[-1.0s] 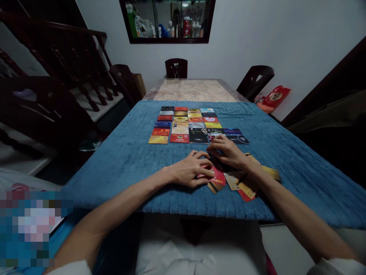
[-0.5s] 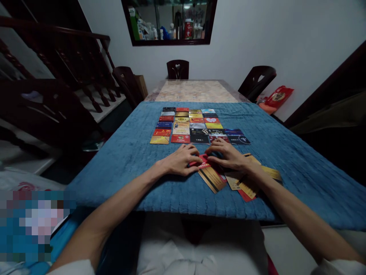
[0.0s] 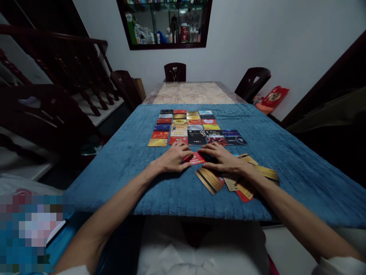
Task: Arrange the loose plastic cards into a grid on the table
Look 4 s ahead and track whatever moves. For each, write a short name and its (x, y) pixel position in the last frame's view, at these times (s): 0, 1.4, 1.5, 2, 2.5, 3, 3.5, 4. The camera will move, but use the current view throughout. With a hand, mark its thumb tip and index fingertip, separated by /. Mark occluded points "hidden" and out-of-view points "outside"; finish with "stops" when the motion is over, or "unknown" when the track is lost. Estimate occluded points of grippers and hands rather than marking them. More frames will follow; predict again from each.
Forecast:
red plastic card: (196, 159) (189, 157) (188, 157) (181, 141) (178, 140) (178, 141) (179, 140) (182, 140)
left hand: (192, 164)/(193, 160) (182, 163)/(182, 158) (182, 161)/(182, 157) (174, 145)/(177, 139) (173, 143)/(175, 139) (173, 145)/(175, 141) (173, 144)/(175, 141) (179, 146)/(182, 143)
right hand: (201, 166)/(195, 153) (195, 165)/(192, 156) (195, 164)/(192, 155) (186, 147)/(184, 139) (183, 146)/(184, 139) (184, 146)/(184, 140) (184, 145)/(184, 141) (185, 141)/(185, 137)

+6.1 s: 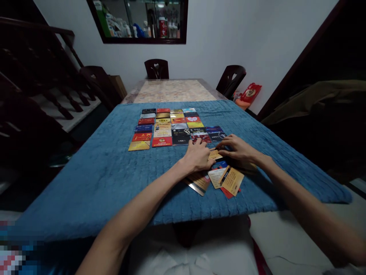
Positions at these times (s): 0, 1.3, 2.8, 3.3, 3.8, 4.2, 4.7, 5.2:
gold card with printed text: (215, 155) (212, 146) (208, 138) (205, 140) (198, 145) (196, 145) stops
left hand: (216, 162)/(207, 157) (200, 146)/(206, 148) (200, 138)/(204, 137) (195, 140)/(203, 135) (185, 147)/(194, 142) (186, 150)/(192, 142) (184, 149)/(192, 138) (186, 153)/(191, 139)
right hand: (217, 152)/(215, 151) (220, 150)/(218, 150) (210, 139)/(206, 139) (208, 143)/(201, 139) (205, 144)/(200, 141) (202, 147)/(197, 140) stops

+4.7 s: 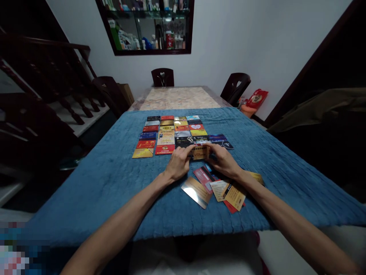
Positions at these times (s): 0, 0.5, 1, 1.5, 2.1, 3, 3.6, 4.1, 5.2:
gold card with printed text: (200, 153) (197, 154) (190, 151) (175, 135) (167, 130) (166, 132) stops
left hand: (187, 158)/(195, 146) (189, 161)/(194, 147) (182, 157)/(188, 147) (167, 141)/(172, 134) (161, 136)/(165, 132) (160, 137)/(164, 136) (161, 138)/(164, 136) (164, 136)/(165, 135) (210, 164)/(208, 161)
right hand: (207, 158)/(201, 145) (205, 159)/(201, 146) (198, 157)/(193, 145) (181, 140)/(179, 135) (173, 136)/(173, 134) (172, 137)/(172, 136) (172, 136)/(172, 136) (181, 134)/(178, 134) (216, 148)/(213, 150)

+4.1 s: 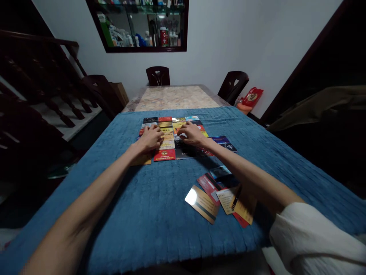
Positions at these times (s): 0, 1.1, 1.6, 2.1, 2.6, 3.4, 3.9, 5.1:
blue picture card: (220, 173) (220, 173) (222, 172) (222, 171) (223, 166) (218, 159) (217, 159) (219, 156)
left hand: (162, 139)/(164, 138) (215, 170)/(213, 167) (224, 182)/(215, 176) (224, 180)/(214, 175) (221, 168)/(213, 174) (206, 161)/(215, 153) (206, 161)/(213, 154) (209, 159)/(213, 149)
right hand: (181, 137)/(178, 137) (221, 152)/(217, 153) (225, 163)/(223, 166) (224, 167)/(223, 168) (225, 159)/(226, 165) (228, 161)/(219, 154) (227, 162)/(221, 153) (226, 163)/(219, 150)

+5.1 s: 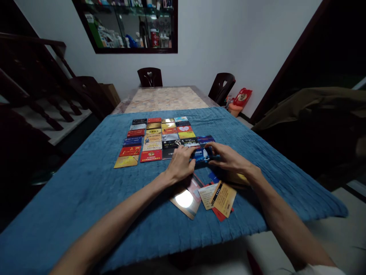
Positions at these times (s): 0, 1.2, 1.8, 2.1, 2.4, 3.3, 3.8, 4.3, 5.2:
blue picture card: (202, 155) (204, 129) (203, 131) stops
gold card with black stripe: (238, 180) (238, 180) (238, 180) (238, 180) (238, 180) (238, 180) (238, 180) (240, 180) (218, 164)
left hand: (193, 159)/(197, 149) (199, 133)/(198, 131) (198, 135)/(197, 134) (198, 135)/(197, 134) (197, 135)/(197, 134) (201, 137)/(204, 136) (228, 170)/(221, 166) (241, 185)/(228, 170) (214, 167)/(210, 161)
right hand: (209, 162)/(203, 149) (208, 134)/(203, 127) (208, 134)/(203, 130) (207, 133)/(204, 130) (207, 134)/(204, 131) (209, 132)/(204, 126) (215, 137)/(210, 135) (220, 152)/(216, 152) (219, 166)/(215, 160)

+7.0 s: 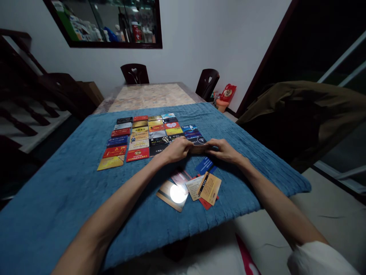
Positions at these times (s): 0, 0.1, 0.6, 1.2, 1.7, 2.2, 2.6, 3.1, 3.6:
gold card with black stripe: (198, 149) (198, 149) (191, 154) (190, 156) (190, 154) (190, 152) (174, 148) (149, 130) (141, 123)
left hand: (187, 148)/(190, 153) (187, 147)/(192, 151) (181, 152)/(188, 150) (182, 158)/(186, 152) (181, 157)/(184, 152) (181, 158)/(183, 148) (166, 155)/(167, 146) (142, 138)/(144, 131) (135, 127)/(137, 124)
right hand: (205, 151)/(202, 150) (205, 151)/(201, 150) (198, 156)/(193, 148) (195, 161)/(188, 151) (196, 161)/(188, 148) (195, 157)/(189, 144) (181, 153)/(173, 141) (158, 136)/(152, 128) (150, 126)/(148, 122)

